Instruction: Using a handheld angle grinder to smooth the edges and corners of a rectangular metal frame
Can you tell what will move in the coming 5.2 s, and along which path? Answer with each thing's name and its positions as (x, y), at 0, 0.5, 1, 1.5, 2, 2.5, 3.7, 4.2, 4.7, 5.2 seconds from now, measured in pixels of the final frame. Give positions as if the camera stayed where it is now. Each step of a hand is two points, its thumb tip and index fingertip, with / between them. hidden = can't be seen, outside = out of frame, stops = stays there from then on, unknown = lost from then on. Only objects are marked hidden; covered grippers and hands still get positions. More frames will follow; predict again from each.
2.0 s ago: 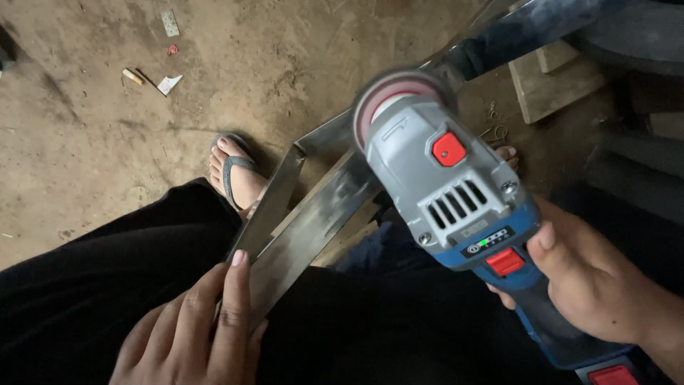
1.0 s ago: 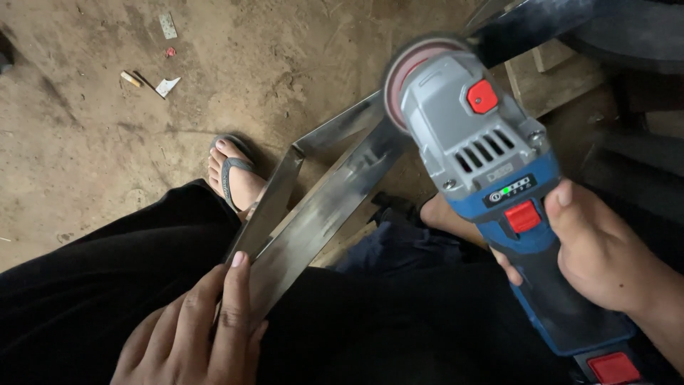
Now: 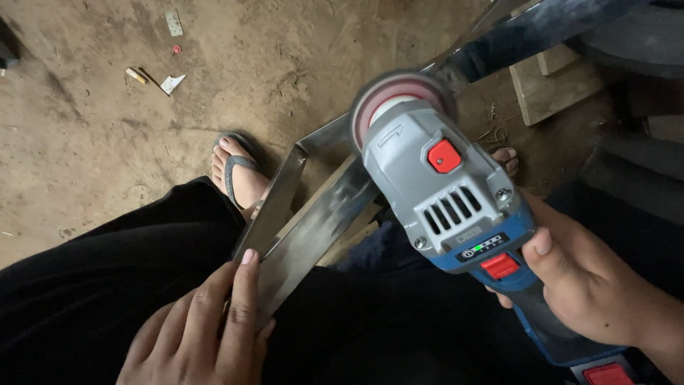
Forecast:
blue and gray angle grinder: (482, 246) (493, 224) (504, 201) (519, 193) (480, 253) (477, 241) (515, 170) (522, 190) (486, 232) (486, 224)
rectangular metal frame: (348, 186) (361, 175) (373, 165) (375, 163) (347, 194) (352, 193) (383, 165) (376, 163) (357, 182) (357, 180)
left hand: (261, 299)/(250, 251) (271, 305)/(250, 252) (264, 304)/(249, 253) (266, 304)/(247, 254) (265, 304)/(249, 252) (275, 309)/(251, 256) (276, 314)/(251, 259) (266, 315)/(242, 258) (266, 318)/(241, 257) (266, 310)/(245, 256)
right hand: (528, 233)/(464, 234) (537, 215)/(476, 244) (552, 196)/(493, 253) (571, 188)/(502, 255) (529, 241)/(458, 230) (526, 231)/(454, 201) (566, 174)/(504, 246) (572, 189)/(512, 247) (533, 223)/(475, 214) (530, 213)/(476, 221)

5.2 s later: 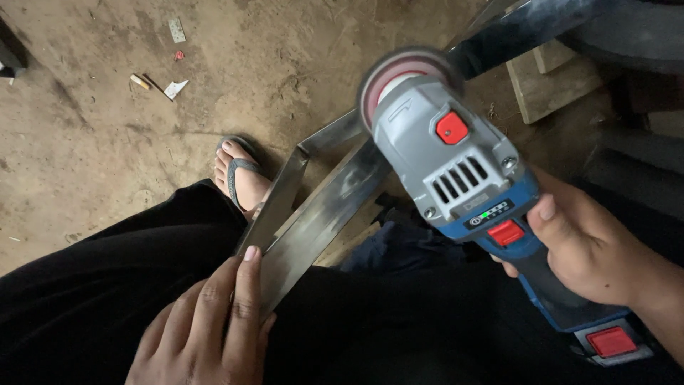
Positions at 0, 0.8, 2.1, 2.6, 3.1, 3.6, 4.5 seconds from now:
blue and gray angle grinder: (488, 213) (514, 165) (487, 214) (505, 176) (521, 142) (521, 160) (513, 177)
rectangular metal frame: (360, 171) (374, 160) (358, 173) (373, 159) stops
right hand: (531, 200)/(479, 211) (561, 157)/(503, 220) (527, 201)/(471, 207) (555, 166)/(501, 224) (567, 142)/(505, 202) (569, 158)/(511, 207) (558, 167)/(498, 225)

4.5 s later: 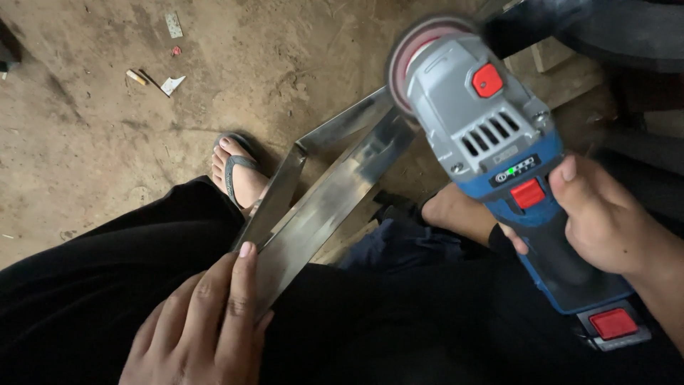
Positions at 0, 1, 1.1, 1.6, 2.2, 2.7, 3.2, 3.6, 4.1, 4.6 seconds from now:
blue and gray angle grinder: (514, 171) (522, 145) (522, 141) (502, 180) (515, 157) (513, 153) (535, 143) (534, 150) (513, 142) (518, 148)
right hand: (560, 160)/(499, 220) (569, 141)/(509, 208) (568, 137)/(510, 199) (551, 174)/(496, 214) (561, 151)/(505, 211) (560, 151)/(512, 208) (583, 134)/(530, 195) (579, 154)/(517, 187) (552, 144)/(510, 166) (559, 146)/(507, 187)

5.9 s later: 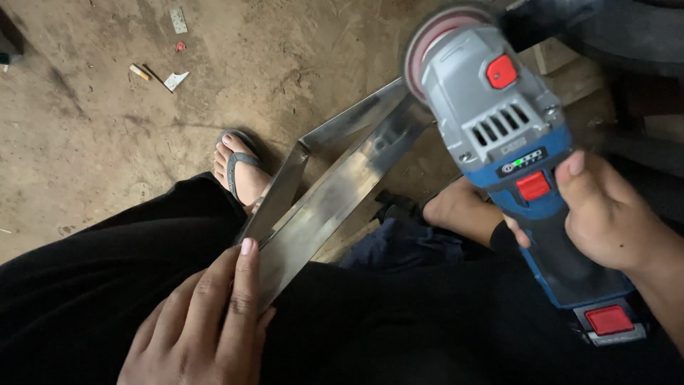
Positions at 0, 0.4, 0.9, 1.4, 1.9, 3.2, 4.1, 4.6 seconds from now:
blue and gray angle grinder: (522, 163) (530, 141) (520, 152) (508, 176) (519, 157) (603, 144) (545, 127) (521, 144)
rectangular metal frame: (379, 148) (380, 147) (382, 148) (378, 149) (381, 149) (400, 127) (390, 129) (386, 131)
left hand: (269, 289)/(250, 238) (264, 288)/(251, 237) (264, 292)/(248, 241) (264, 290)/(246, 240) (262, 292)/(249, 242) (298, 289)/(278, 211) (313, 265)/(299, 178) (309, 253)/(291, 208)
right hand: (570, 152)/(503, 208) (575, 136)/(515, 208) (569, 144)/(517, 213) (555, 170)/(493, 211) (567, 153)/(508, 207) (553, 189)/(578, 176) (518, 181)/(545, 151) (505, 195)/(531, 144)

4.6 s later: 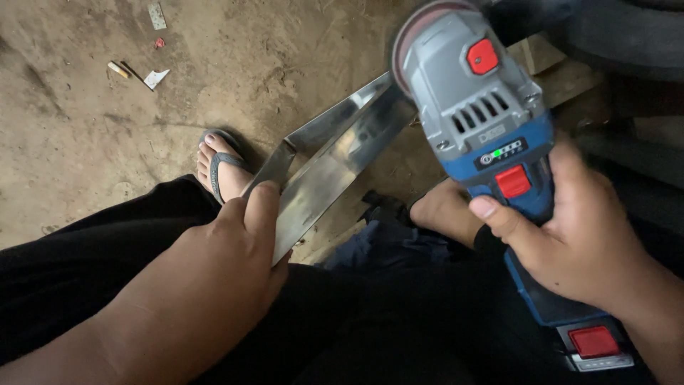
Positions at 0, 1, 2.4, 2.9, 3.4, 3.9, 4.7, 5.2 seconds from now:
blue and gray angle grinder: (500, 155) (503, 146) (488, 170) (519, 143) (529, 151) (508, 150) (510, 155) (507, 147)
rectangular metal frame: (364, 139) (364, 143) (363, 142) (369, 132) (361, 118) (355, 126) stops
left hand: (285, 263)/(267, 218) (289, 261)/(278, 213) (283, 257)/(276, 238) (286, 263)/(262, 219) (272, 245)/(249, 197) (271, 251)/(247, 205) (269, 247)/(248, 197) (272, 251)/(250, 198)
right hand: (482, 207)/(511, 155) (483, 202)/(509, 161) (471, 224)/(493, 159) (495, 199)/(534, 146) (500, 205)/(544, 146) (485, 203)/(535, 150) (490, 210)/(520, 153) (486, 203)/(527, 135)

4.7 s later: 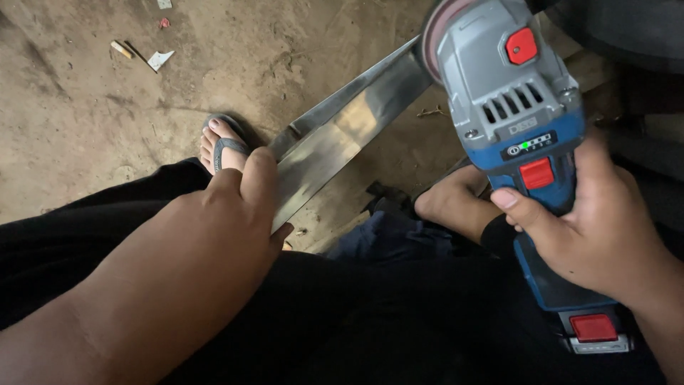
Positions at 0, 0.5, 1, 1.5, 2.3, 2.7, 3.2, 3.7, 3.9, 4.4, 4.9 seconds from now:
blue and gray angle grinder: (528, 145) (526, 137) (520, 161) (519, 156) (519, 155) (511, 162) (497, 185) (629, 149) (617, 143) (534, 144) (532, 137)
rectangular metal frame: (371, 109) (372, 112) (369, 113) (370, 112) (372, 114) (370, 114) (370, 120) (383, 111) (384, 115) (382, 122) (382, 121)
left hand: (279, 232)/(258, 181) (282, 237)/(260, 182) (282, 234)/(260, 176) (287, 233)/(263, 162) (288, 237)/(266, 163) (286, 236)/(269, 176) (287, 238)/(267, 172) (294, 249)/(278, 176) (300, 250)/(276, 171) (301, 249)/(280, 195) (303, 252)/(285, 191)
right hand: (505, 201)/(538, 143) (501, 193)/(547, 124) (499, 211)/(533, 152) (498, 210)/(535, 150) (498, 208)/(539, 151) (493, 214)/(533, 153) (485, 231)/(526, 130) (556, 187)/(565, 181) (548, 187)/(577, 148) (510, 200)/(536, 159) (507, 191)/(535, 145)

